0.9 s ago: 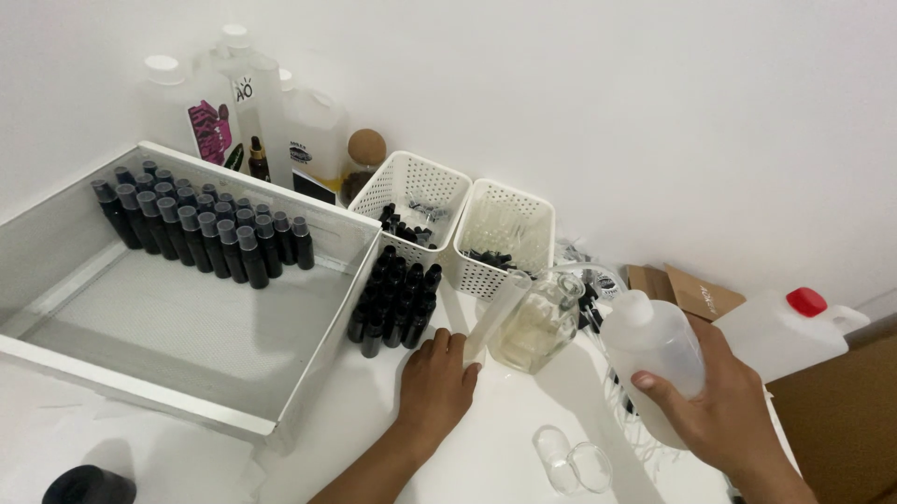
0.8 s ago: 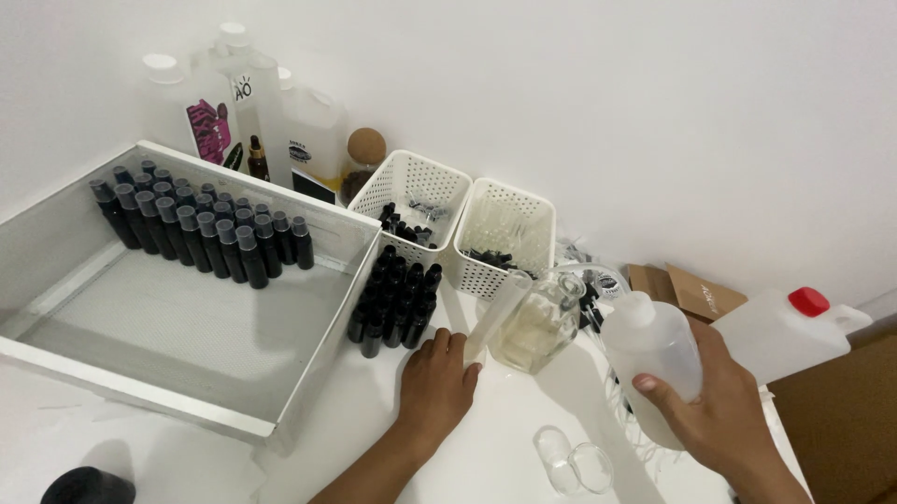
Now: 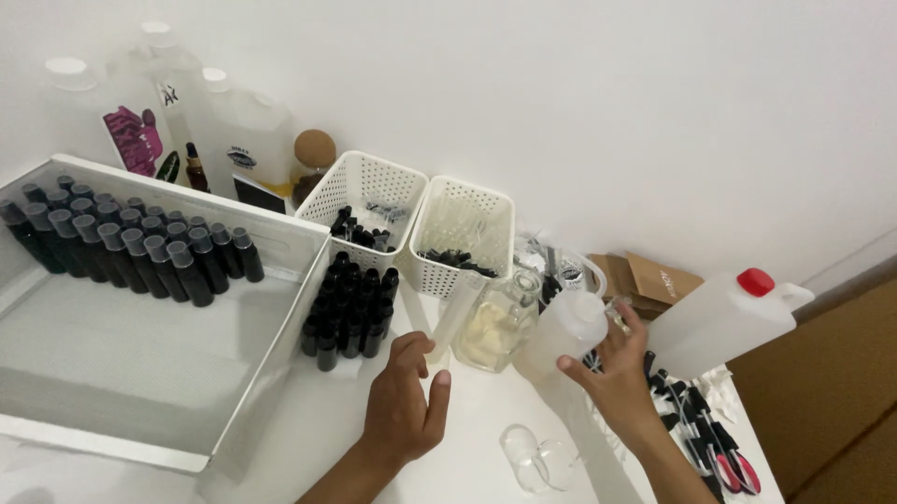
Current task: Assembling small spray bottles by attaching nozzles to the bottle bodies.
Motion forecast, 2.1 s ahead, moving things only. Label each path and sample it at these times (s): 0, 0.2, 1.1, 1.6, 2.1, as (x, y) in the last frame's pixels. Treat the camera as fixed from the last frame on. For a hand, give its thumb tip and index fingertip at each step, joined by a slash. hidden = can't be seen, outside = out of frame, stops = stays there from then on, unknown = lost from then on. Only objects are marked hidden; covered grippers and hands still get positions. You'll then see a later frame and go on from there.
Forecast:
translucent plastic squeeze bottle: (563, 336) (540, 350) stops
small clear glass beaker: (538, 459) (538, 459) (369, 231) (386, 230) (449, 254)
plastic graduated cylinder: (453, 315) (453, 315) (453, 315) (499, 296) (564, 241)
left hand: (440, 380)/(429, 350) (453, 394)/(442, 357) (380, 248)/(351, 193) (390, 246)/(367, 206) (451, 283)/(427, 235)
right hand: (567, 356)/(621, 312) (595, 440)/(600, 378) (456, 314)/(489, 268) (507, 268)/(509, 240) (545, 218)/(536, 191)

